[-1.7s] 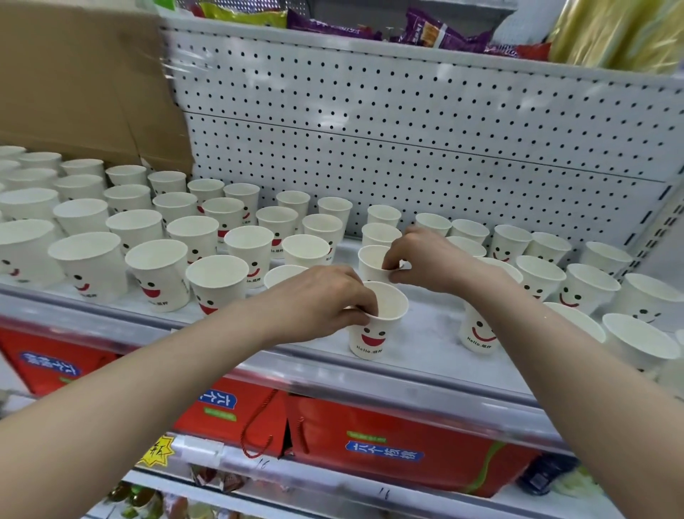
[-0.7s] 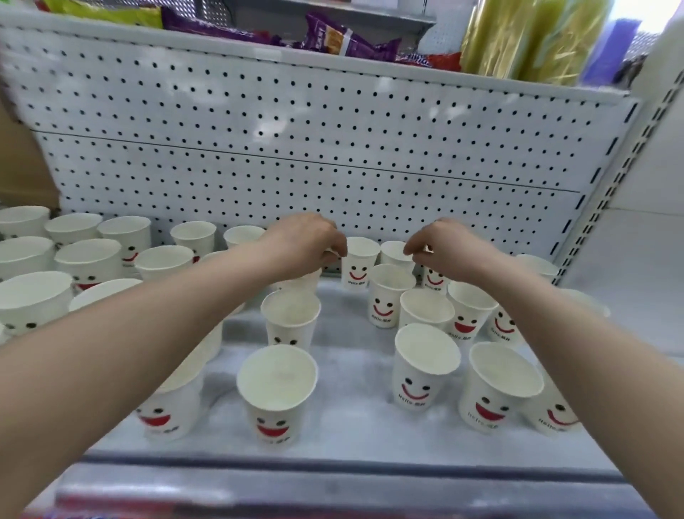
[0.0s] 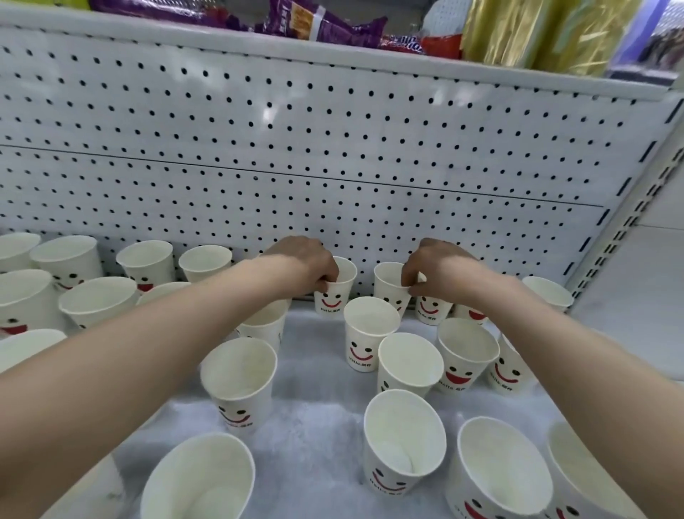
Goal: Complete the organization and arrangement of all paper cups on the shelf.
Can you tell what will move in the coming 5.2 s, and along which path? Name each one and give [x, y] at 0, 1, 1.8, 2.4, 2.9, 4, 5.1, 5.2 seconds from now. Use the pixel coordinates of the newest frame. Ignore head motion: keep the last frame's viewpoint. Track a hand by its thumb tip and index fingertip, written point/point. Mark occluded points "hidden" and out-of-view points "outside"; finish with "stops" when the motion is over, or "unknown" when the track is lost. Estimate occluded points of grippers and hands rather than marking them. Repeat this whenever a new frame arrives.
white paper cup with smiley face: [369, 333] [331, 329] [326, 310] stops
white paper cup with smiley face: [408, 365] [408, 365] [415, 373] [332, 374] [323, 371] stops
white paper cup with smiley face: [401, 442] [401, 442] [403, 449] [318, 493] [315, 499] outside stops
white paper cup with laughing face: [464, 354] [464, 354] [464, 354] [464, 354] [464, 354] [473, 368] [402, 382] [401, 381]
white paper cup with laughing face: [497, 474] [497, 474] [497, 474] [497, 474] [497, 474] [476, 472] [421, 511] [424, 512]
left hand: [326, 284]/[323, 283] [318, 327]/[313, 326] [404, 484]/[399, 455] outside/[309, 511] outside/[308, 497] outside/[481, 513] outside outside
right hand: [413, 289]/[405, 287] [405, 297]/[394, 303] [392, 358]/[402, 363] [345, 399]/[343, 390] [336, 395]/[335, 391] [510, 375]/[486, 354] [426, 397]/[425, 398] [426, 397]/[423, 397]

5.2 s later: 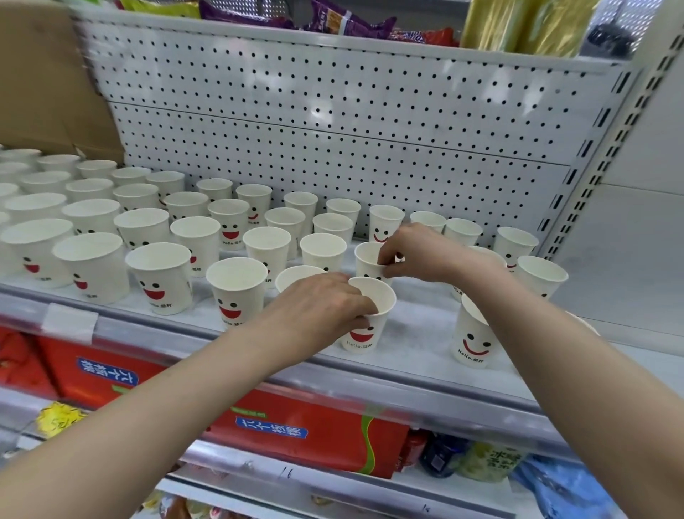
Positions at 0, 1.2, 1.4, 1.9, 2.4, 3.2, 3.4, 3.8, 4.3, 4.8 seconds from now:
white paper cup with smiley face: [483, 263] [386, 232] stops
white paper cup with smiley face: [478, 333] [478, 333] [478, 333] [478, 333] [478, 333] [466, 335] [457, 334] [455, 334] [454, 332] [451, 329]
white paper cup with laughing face: [584, 324] [584, 324] [584, 324] [584, 324] [584, 324] [570, 354] [508, 321] [476, 288] [449, 276] [452, 276]
white paper cup with smiley face: [540, 276] [540, 276] [540, 276] [540, 276] [540, 276] [540, 276] [540, 276] [540, 276] [540, 276] [533, 291]
left hand: [367, 323]/[362, 317] [373, 257]/[374, 260] [372, 259]/[371, 262] [370, 264]/[369, 267] [375, 251]/[386, 247] [467, 330]/[464, 327] [456, 336]/[454, 332] [454, 339]/[448, 333] [466, 339]/[452, 336] [432, 274]/[442, 264]
right hand: [387, 270]/[386, 272] [402, 241]/[394, 239] [396, 241]/[390, 238] [404, 242]/[396, 240] [422, 233]/[409, 228] [552, 350]/[545, 339] [492, 313]/[492, 310] [479, 297]/[469, 285] [459, 283]/[450, 278] [510, 273]/[523, 262]

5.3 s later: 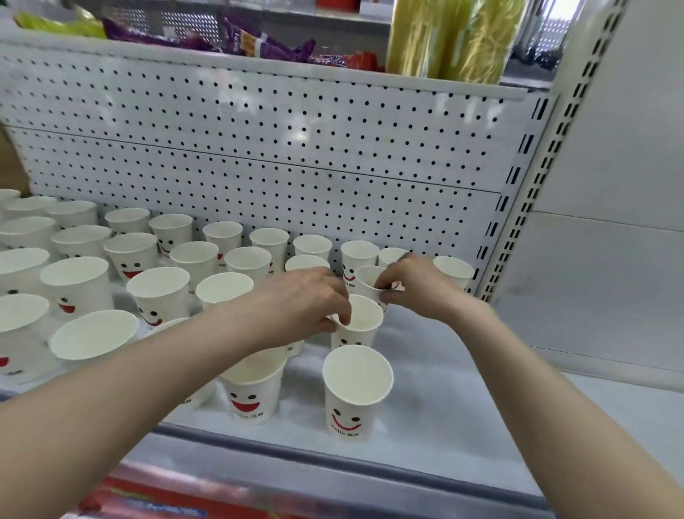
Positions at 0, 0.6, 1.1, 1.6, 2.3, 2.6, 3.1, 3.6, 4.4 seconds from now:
white paper cup with smiley face: [355, 391] [355, 391] [355, 391] [359, 392] [340, 399] [338, 389] stops
white paper cup with smiley face: [373, 282] [355, 277] [360, 278] [368, 285] stops
white paper cup with laughing face: [393, 257] [393, 257] [393, 257] [393, 257] [393, 257] [393, 257] [400, 277] [424, 245] [436, 400]
white paper cup with smiley face: [453, 271] [453, 271] [453, 271] [453, 271] [448, 278] [445, 282] [459, 293] [431, 347] [420, 347]
left hand: [337, 327]/[352, 319] [340, 328]/[345, 324] [338, 325]/[354, 313] [357, 419]/[357, 401] [350, 393]/[351, 370] [372, 283]/[378, 280] [401, 266]/[399, 266] [418, 237]/[412, 232] [449, 430]/[435, 415]
right hand: [383, 294]/[375, 292] [365, 288]/[357, 282] [379, 284]/[364, 279] [371, 345]/[359, 327] [404, 301]/[381, 277] [458, 276]/[456, 263] [465, 284]/[465, 286] [428, 334]/[431, 331] [493, 350]/[474, 329]

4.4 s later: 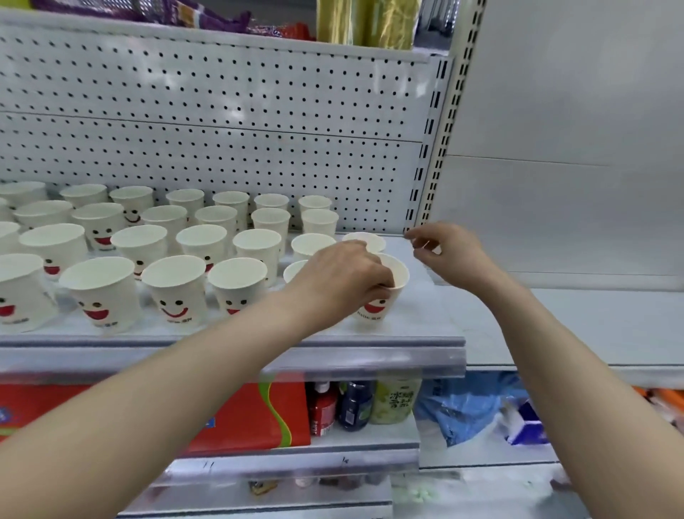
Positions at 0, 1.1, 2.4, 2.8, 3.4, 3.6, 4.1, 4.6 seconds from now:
white paper cup with smiley face: [296, 273] [296, 273] [317, 298] stops
left hand: [389, 291]/[380, 289] [334, 252]/[336, 230] [330, 301]/[329, 259] [340, 292]/[330, 253] [324, 254]/[333, 223] [323, 252]/[331, 224] [261, 241]/[263, 212] [259, 243]/[260, 205]
right hand: [419, 248]/[405, 237] [357, 246]/[372, 240] [355, 286]/[361, 260] [357, 266]/[363, 239] [354, 249]/[357, 234] [352, 249]/[356, 233] [307, 237]/[309, 210] [297, 245]/[306, 228]

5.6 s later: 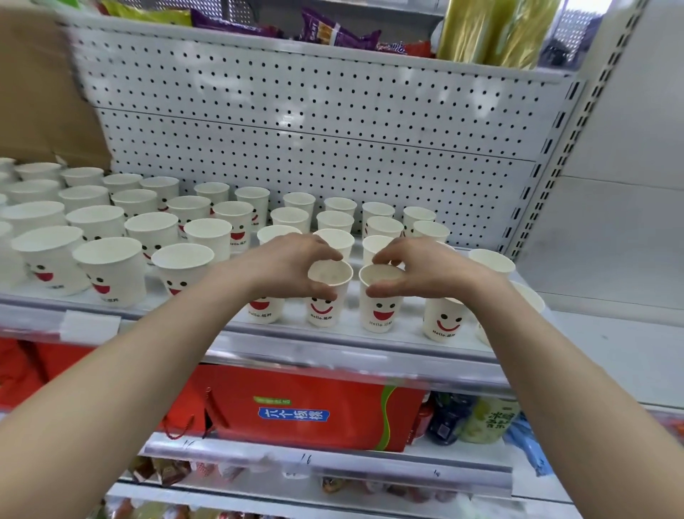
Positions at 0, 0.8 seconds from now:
white paper cup with laughing face: [264, 305] [264, 289]
left hand: [338, 294]/[343, 253] [276, 290]/[279, 247]
right hand: [367, 290]/[383, 276] [311, 287]/[327, 263]

